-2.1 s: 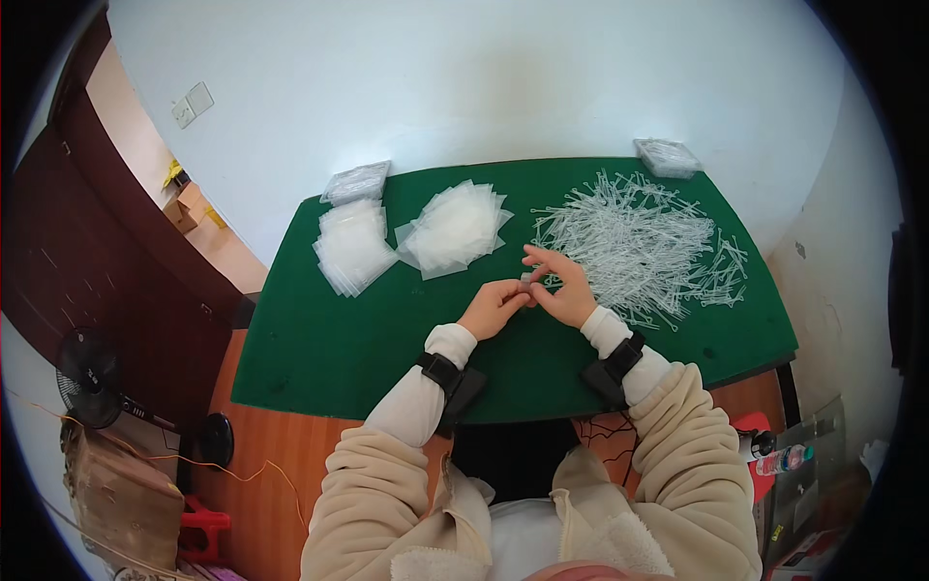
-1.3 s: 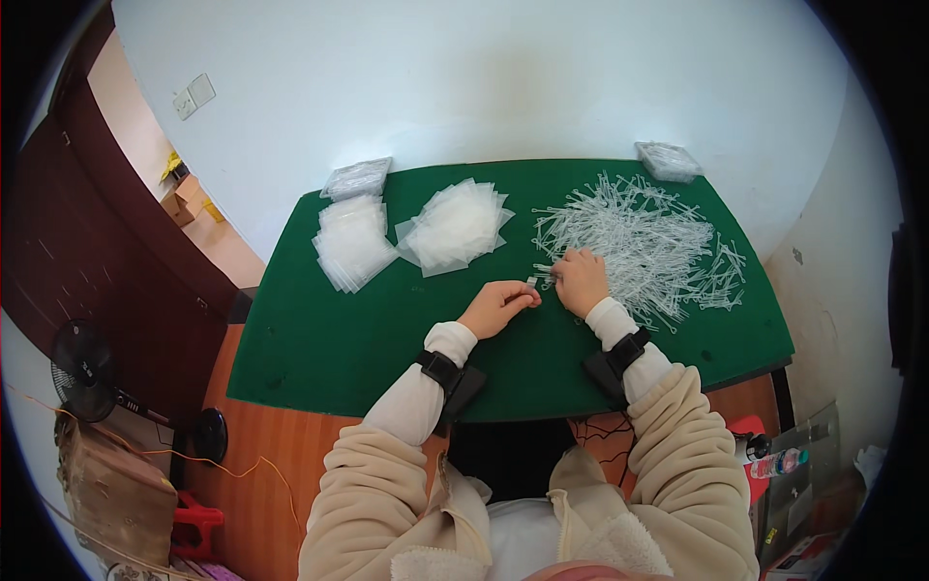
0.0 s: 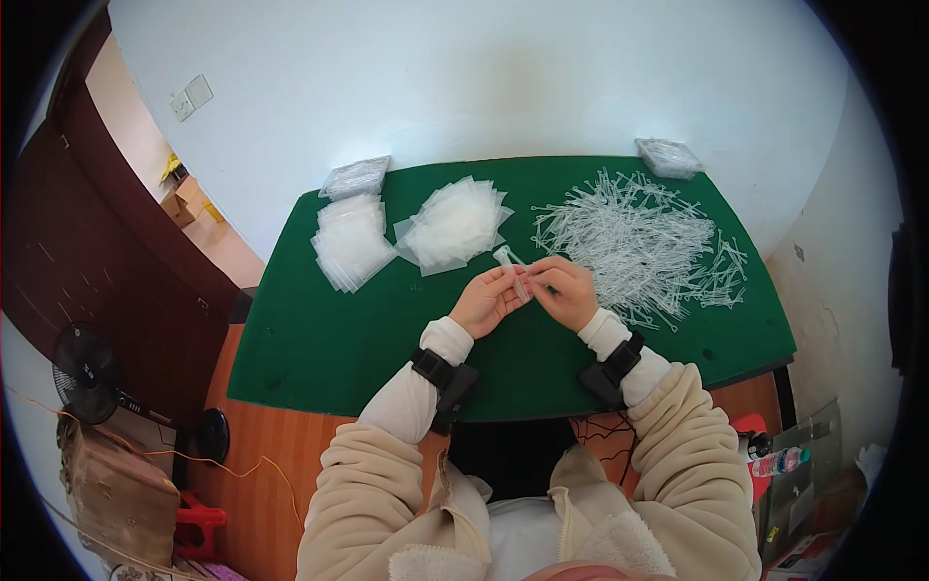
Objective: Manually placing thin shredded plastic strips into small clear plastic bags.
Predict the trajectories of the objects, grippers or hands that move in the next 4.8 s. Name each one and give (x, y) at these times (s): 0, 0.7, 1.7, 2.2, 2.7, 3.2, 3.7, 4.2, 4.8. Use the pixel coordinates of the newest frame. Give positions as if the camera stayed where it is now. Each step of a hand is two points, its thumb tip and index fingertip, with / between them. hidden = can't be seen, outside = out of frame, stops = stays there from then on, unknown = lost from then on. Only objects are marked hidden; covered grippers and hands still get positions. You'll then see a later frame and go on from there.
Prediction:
bundle of thin clear plastic strips: (512, 273) (502, 268) (516, 276) (509, 269) (512, 271) (520, 283) (526, 293) (529, 295) (522, 291)
left hand: (510, 270)/(522, 269) (496, 262)/(507, 260) (516, 286)/(521, 285) (512, 279)/(517, 276) (512, 278)/(516, 275) (521, 288)/(526, 286) (526, 290)/(537, 292) (530, 299)/(540, 299) (528, 302)/(532, 295)
right hand: (534, 284)/(540, 284) (523, 290)/(516, 278) (551, 283)/(550, 283) (546, 271)/(546, 271) (534, 285)/(531, 284) (536, 291)/(530, 279) (538, 276)/(534, 263) (538, 277)/(533, 267) (530, 289)/(529, 282)

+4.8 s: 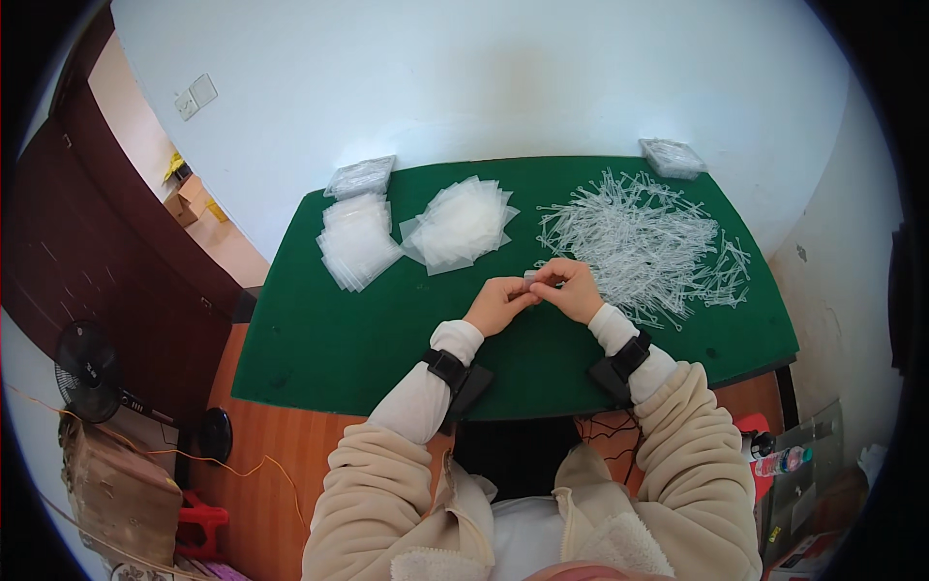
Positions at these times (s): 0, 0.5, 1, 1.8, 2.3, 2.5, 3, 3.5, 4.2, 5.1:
bundle of thin clear plastic strips: (528, 288) (439, 245) (420, 242) (467, 246) (469, 246) (470, 247) (468, 248) (472, 244) (488, 265) (517, 321)
small clear zip bag: hidden hidden (488, 286) (540, 290) (537, 287) (531, 286) (553, 267) (524, 265) (514, 282) (520, 316)
left hand: (534, 298)/(539, 292) (441, 235)/(447, 233) (424, 236)/(428, 233) (471, 243)/(476, 241) unknown
right hand: (536, 285)/(535, 278) (496, 274)/(495, 253) (527, 298)/(516, 294) (560, 286)/(565, 283) (526, 287)/(534, 252) (513, 298)/(524, 251) (525, 272)/(542, 225) (514, 282)/(528, 227) (534, 246)/(531, 235) (520, 268)/(525, 271)

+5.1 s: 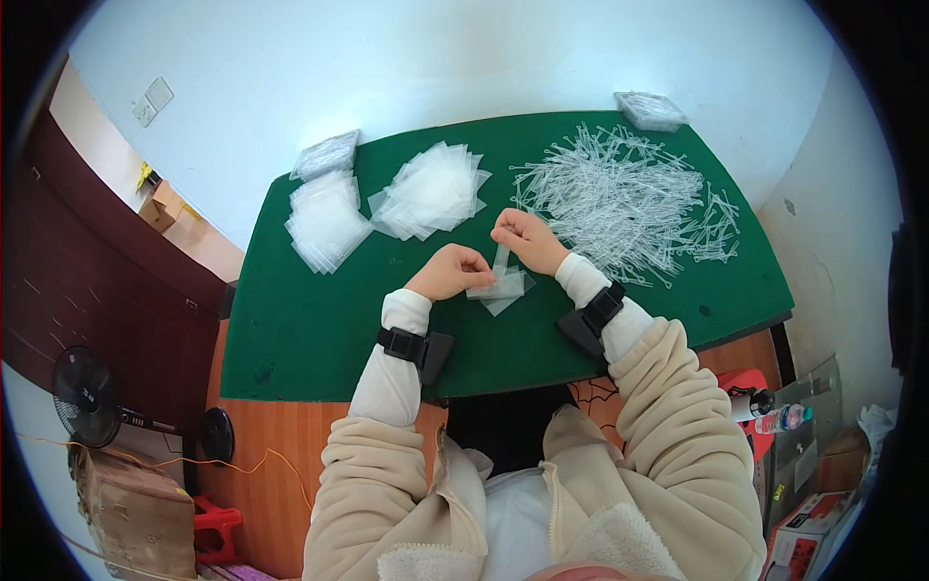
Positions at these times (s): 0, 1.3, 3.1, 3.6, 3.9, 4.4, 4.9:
bundle of thin clear plastic strips: (496, 289) (480, 249) (485, 256) (477, 251) (496, 288) (500, 292) (495, 281)
small clear zip bag: (499, 283) (483, 246) (487, 255) (478, 248) (497, 283) (500, 289) (495, 276)
left hand: (490, 280)/(485, 278) (455, 216)/(453, 221) (465, 229)/(465, 238) (445, 219)/(449, 230) (481, 243)/(481, 249) (490, 251)/(488, 252) (471, 251)/(467, 251)

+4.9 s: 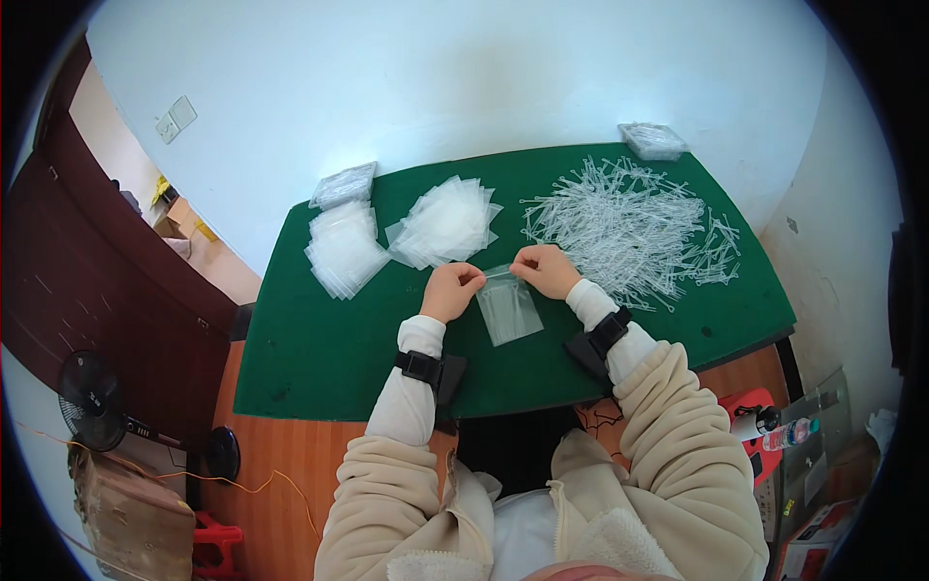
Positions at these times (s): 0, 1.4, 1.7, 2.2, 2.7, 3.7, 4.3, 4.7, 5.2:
bundle of thin clear plastic strips: (507, 309) (516, 309) (524, 324) (523, 308) (527, 297) (508, 330) (509, 318) stops
small clear zip bag: (507, 305) (516, 305) (524, 320) (522, 304) (525, 292) (508, 327) (509, 312) stops
left hand: (484, 281)/(480, 281) (486, 281)/(481, 278) (496, 292)/(492, 289) (488, 284)/(483, 283) (487, 282)/(485, 281) (502, 294)/(498, 300) (490, 283)/(486, 285) stops
right hand: (512, 269)/(521, 272) (519, 272)/(522, 270) (508, 287)/(511, 284) (523, 270)/(528, 268) (524, 255)/(526, 256) (505, 279)/(505, 282) (515, 276)/(519, 278) stops

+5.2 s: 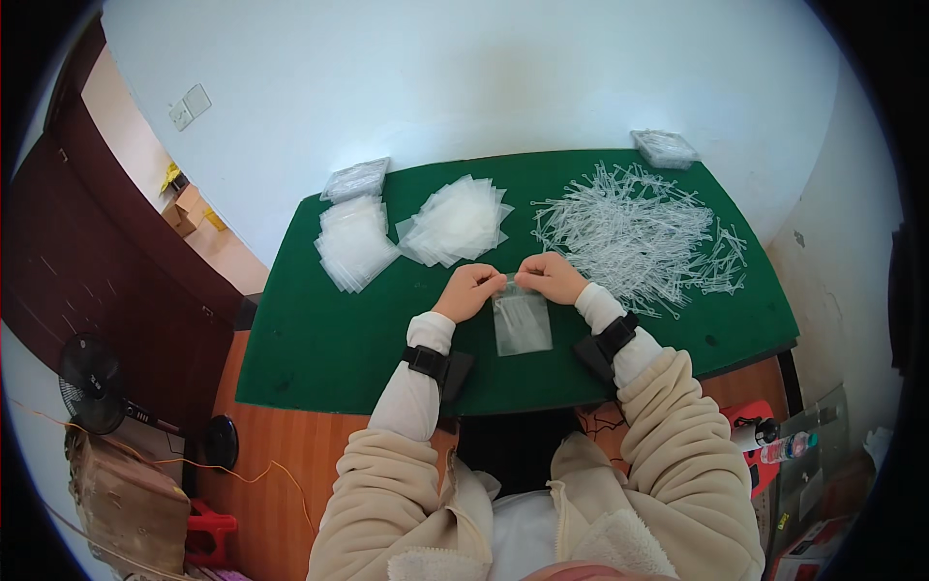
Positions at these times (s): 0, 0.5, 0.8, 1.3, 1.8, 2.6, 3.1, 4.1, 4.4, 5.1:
bundle of thin clear plastic strips: (520, 318) (524, 326) (522, 311) (530, 320) (527, 316) (532, 301) (519, 303) (528, 275) (509, 267) (412, 262)
small clear zip bag: (521, 315) (524, 323) (521, 307) (530, 314) (527, 310) (531, 296) (518, 297) (528, 272) (508, 264) (413, 260)
left hand: (503, 280)/(499, 288) (511, 285)/(509, 291) (504, 277)/(504, 284) (502, 280)/(502, 289) (506, 280)/(508, 288) (498, 285)/(502, 294) (502, 277)/(505, 288) (507, 269)/(510, 261) (485, 264)/(483, 262) (401, 261)/(403, 266)
right hand: (520, 280)/(527, 285) (514, 275)/(528, 284) (523, 261)/(536, 273) (521, 277)/(527, 284) (523, 278)/(529, 287) (531, 254)/(534, 266) (516, 271)/(524, 283) (548, 237)/(552, 252) (529, 251)/(533, 258) (543, 243)/(552, 237)

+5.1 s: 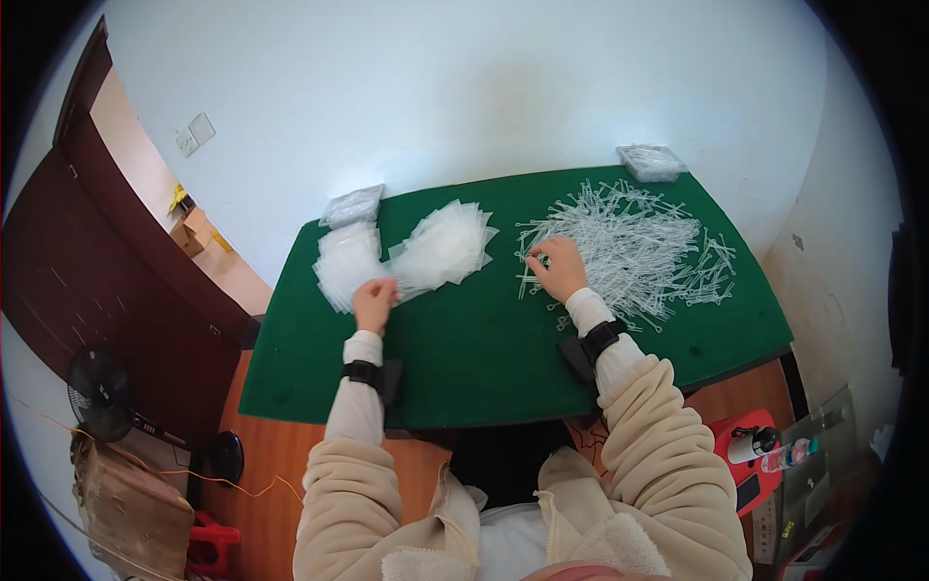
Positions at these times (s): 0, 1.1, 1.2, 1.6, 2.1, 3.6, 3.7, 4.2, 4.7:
small clear zip bag: (402, 282) (349, 290) stops
small bunch of thin clear plastic strips: hidden hidden hidden (502, 271) (479, 273) (473, 270) (473, 272) (506, 288) (508, 294)
left hand: (392, 283)/(394, 287) (397, 271)/(362, 240) (430, 261)/(400, 226) (499, 271)/(503, 263) (475, 264)/(484, 264) (470, 267)/(479, 264) (471, 267)/(479, 266) (501, 282)/(512, 284) (506, 285)/(518, 288)
right hand: (525, 263)/(535, 256) (546, 267)/(540, 268) (543, 267)/(537, 266) (508, 280)/(506, 277) (500, 298)/(503, 297) (545, 262)/(541, 262) (540, 258)/(534, 258) (513, 275)/(509, 271) (513, 274)/(510, 270)

